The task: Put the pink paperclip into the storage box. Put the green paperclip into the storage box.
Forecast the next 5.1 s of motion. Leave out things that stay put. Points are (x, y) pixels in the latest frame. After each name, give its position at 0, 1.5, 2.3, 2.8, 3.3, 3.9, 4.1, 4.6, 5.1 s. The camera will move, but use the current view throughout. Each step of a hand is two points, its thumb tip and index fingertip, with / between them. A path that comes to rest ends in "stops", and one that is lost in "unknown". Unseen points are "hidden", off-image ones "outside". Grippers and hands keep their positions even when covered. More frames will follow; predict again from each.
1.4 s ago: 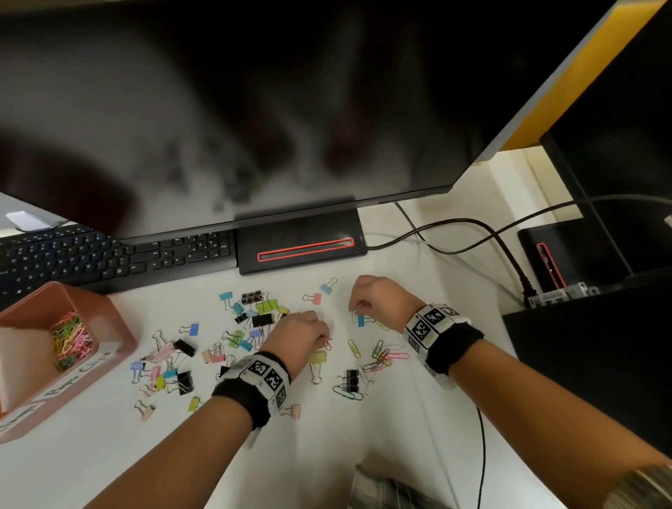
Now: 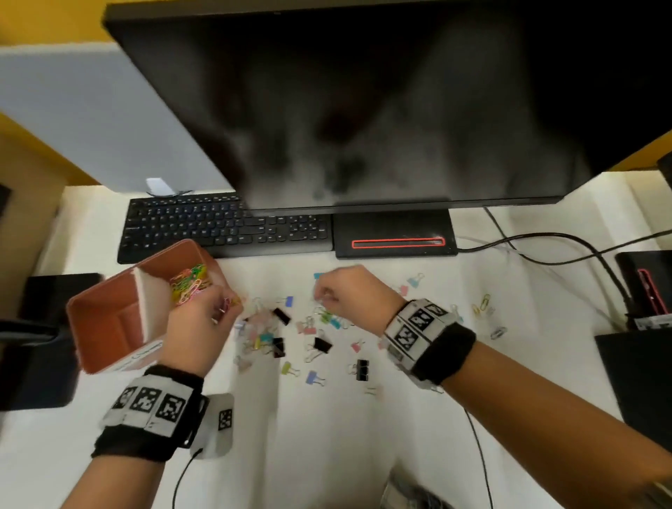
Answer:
bunch of pink paperclips: (479, 356) (479, 356) (470, 354) (464, 352) (445, 345) (177, 290) (164, 281) hidden hidden
light green paperclip: (425, 341) (425, 341) (425, 341) (425, 341) (425, 341) (425, 341) (425, 341) (418, 335) (411, 330)
left hand: (240, 306)/(236, 305) (393, 318)/(402, 303) (444, 353)/(457, 342) (440, 346)/(447, 343) (429, 338)/(429, 337) (185, 294)/(178, 295) (166, 293)/(166, 278) (361, 327)/(370, 318) (417, 325)/(417, 328)
right hand: (327, 296)/(316, 299) (494, 311)/(486, 309) (473, 354)/(471, 351) (475, 352)/(473, 350) (481, 353)/(483, 359) (219, 290)/(220, 288) (175, 290)/(183, 272) (446, 327)/(449, 312) (471, 318)/(465, 316)

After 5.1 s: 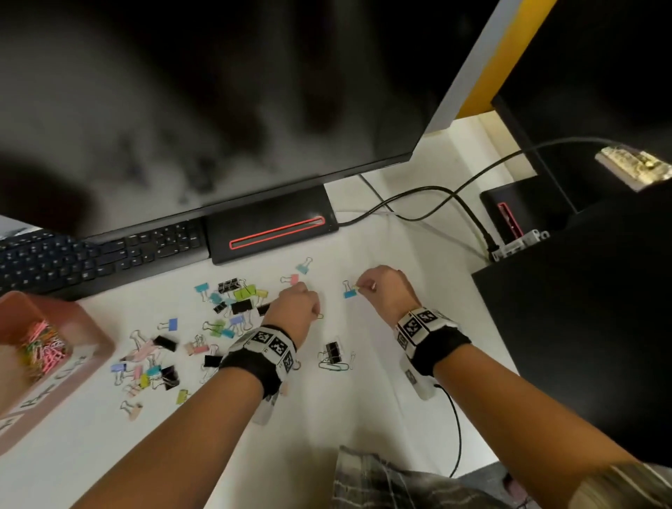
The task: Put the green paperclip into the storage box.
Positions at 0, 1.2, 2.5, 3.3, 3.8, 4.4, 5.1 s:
green paperclip: (334, 366) (336, 367) (271, 410) hidden hidden hidden (180, 378)
black binder clip: (267, 375) (267, 375) (270, 376) (308, 375) stops
left hand: (312, 310)/(314, 313) (324, 373)/(335, 354) (272, 417)/(262, 366) (262, 355)/(268, 318) (159, 408)/(160, 402) (205, 355)/(225, 322) (164, 382)/(182, 343)
right hand: (362, 289)/(358, 288) (359, 353)/(349, 341) (352, 340)/(350, 337) (347, 364)/(349, 363) (335, 364)/(333, 364) (272, 293)/(252, 287) (252, 316)/(246, 317)

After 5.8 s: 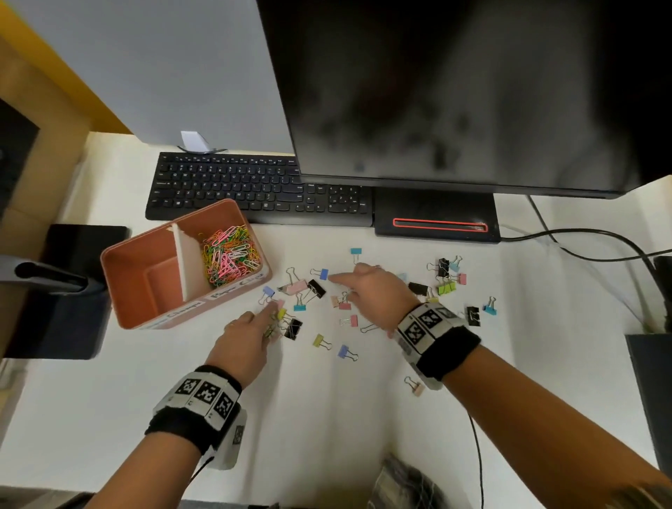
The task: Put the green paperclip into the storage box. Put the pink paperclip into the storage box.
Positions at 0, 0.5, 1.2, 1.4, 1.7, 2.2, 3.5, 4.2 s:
green paperclip: (282, 337) (252, 348) (196, 289) hidden hidden hidden hidden hidden
black binder clip: (293, 329) (293, 329) (293, 329) (293, 329) (293, 329) (293, 329) (306, 336) hidden
peach binder clip: (276, 338) (276, 338) (276, 338) (276, 338) (276, 338) (259, 339) (249, 341) (130, 301)
black binder clip: (316, 289) (310, 288) (349, 262) (360, 255) stops
left hand: (263, 336)/(275, 298) (247, 351)/(258, 311) (202, 301)/(206, 283) (199, 255)/(196, 233) (259, 344)/(263, 321) (259, 347)/(261, 336) (251, 348)/(251, 341) (141, 307)/(129, 301)
right hand: (355, 290)/(330, 276) (333, 296)/(301, 283) (301, 273)/(294, 267) (224, 242)/(223, 225) (327, 279)/(324, 273) (273, 311)/(274, 304) (304, 338)/(297, 332) (208, 316)/(203, 311)

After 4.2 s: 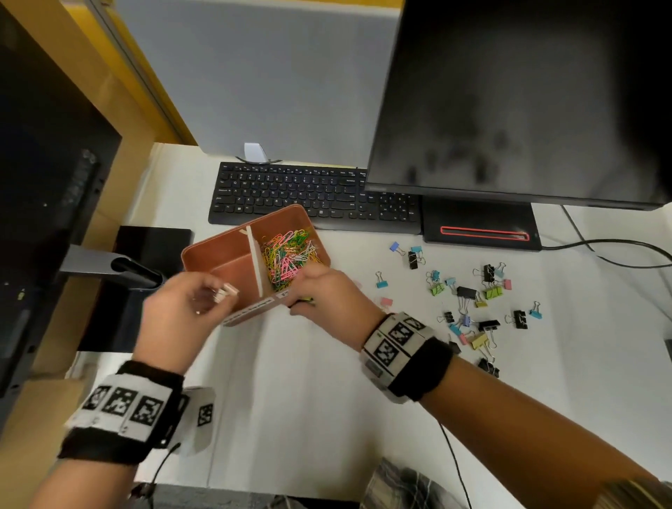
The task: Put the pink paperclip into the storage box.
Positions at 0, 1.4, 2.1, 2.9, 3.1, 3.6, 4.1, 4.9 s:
large pink binder clip: (357, 288) (357, 288) (239, 279) hidden hidden hidden hidden hidden
black binder clip: (413, 259) (413, 259) (413, 259) (405, 265) (403, 266) (396, 290) (405, 295) (241, 282)
teal binder clip: (381, 282) (389, 295) hidden hidden hidden hidden hidden hidden
left hand: (233, 299)/(224, 293) (331, 321)/(341, 311) (205, 287)/(206, 258) (353, 323)/(371, 290) (354, 324)/(367, 314) (362, 326)/(369, 311) (355, 329)/(356, 324) (319, 300)/(331, 279)
right hand: (292, 309)/(286, 304) (376, 313)/(371, 308) (234, 288)/(229, 275) (409, 275)/(393, 245) (404, 270)/(389, 255) (394, 293)/(381, 286) (397, 300)/(389, 296) (370, 293)/(374, 263)

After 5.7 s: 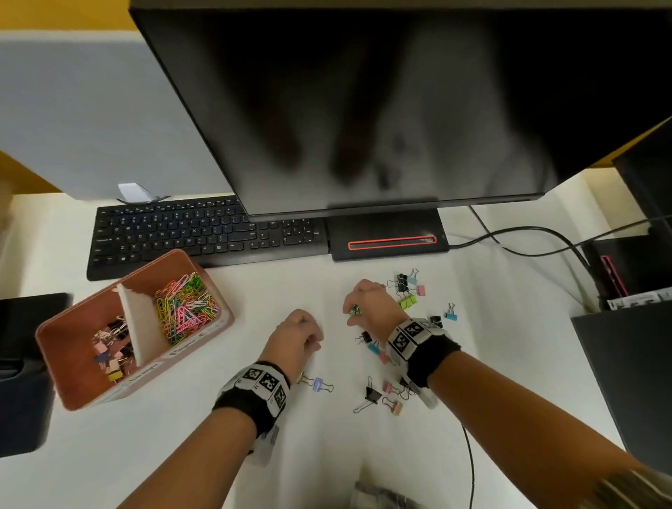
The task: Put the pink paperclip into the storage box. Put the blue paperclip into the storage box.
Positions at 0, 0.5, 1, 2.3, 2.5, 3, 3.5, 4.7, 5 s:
periwinkle binder clip: (318, 385) (318, 385) hidden (306, 382) (301, 382) (256, 365) hidden hidden hidden
small yellow binder clip: (301, 376) (301, 376) hidden (293, 383) (287, 384) (238, 369) hidden hidden hidden
teal binder clip: hidden hidden hidden hidden hidden hidden (306, 365) (334, 357) (333, 358)
left hand: (313, 345)/(319, 343) (270, 351)/(272, 342) (39, 361)/(62, 331) (308, 387)/(312, 382) (301, 388)/(307, 383) (251, 375)/(257, 361) (42, 362)/(61, 324) (340, 362)/(339, 339) (337, 363)/(340, 346)
right hand: (349, 322)/(347, 313) (310, 335)/(306, 330) (85, 358)/(64, 353) (356, 357)/(342, 338) (346, 348)/(342, 342) (303, 359)/(298, 355) (43, 360)/(53, 328) (391, 367)/(391, 343) (391, 353)/(389, 349)

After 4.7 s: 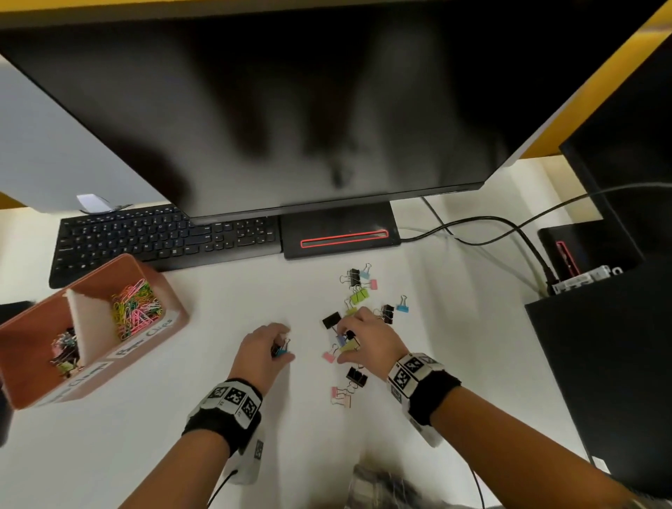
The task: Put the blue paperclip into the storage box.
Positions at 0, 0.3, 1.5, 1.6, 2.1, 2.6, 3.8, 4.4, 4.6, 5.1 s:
large black binder clip: (332, 320) (332, 320) (332, 320) (332, 320) (332, 320) (332, 320) (259, 342) hidden hidden hidden
black binder clip: (356, 377) (356, 377) hidden hidden (339, 402) hidden (314, 365) hidden hidden hidden
left hand: (290, 357)/(290, 335) (286, 358)/(289, 342) (33, 365)/(50, 344) (96, 359)/(106, 339) (313, 360)/(322, 335) (304, 348)/(313, 331) (263, 354)/(254, 346) (21, 372)/(10, 339) (48, 365)/(52, 339) (341, 348)/(346, 322)
right hand: (338, 360)/(340, 336) (339, 346)/(338, 343) (90, 356)/(96, 327) (179, 367)/(183, 332) (334, 434)/(321, 390) (363, 386)/(355, 372) (312, 368)/(300, 365) outside (82, 348)/(82, 325) (389, 330)/(398, 292)

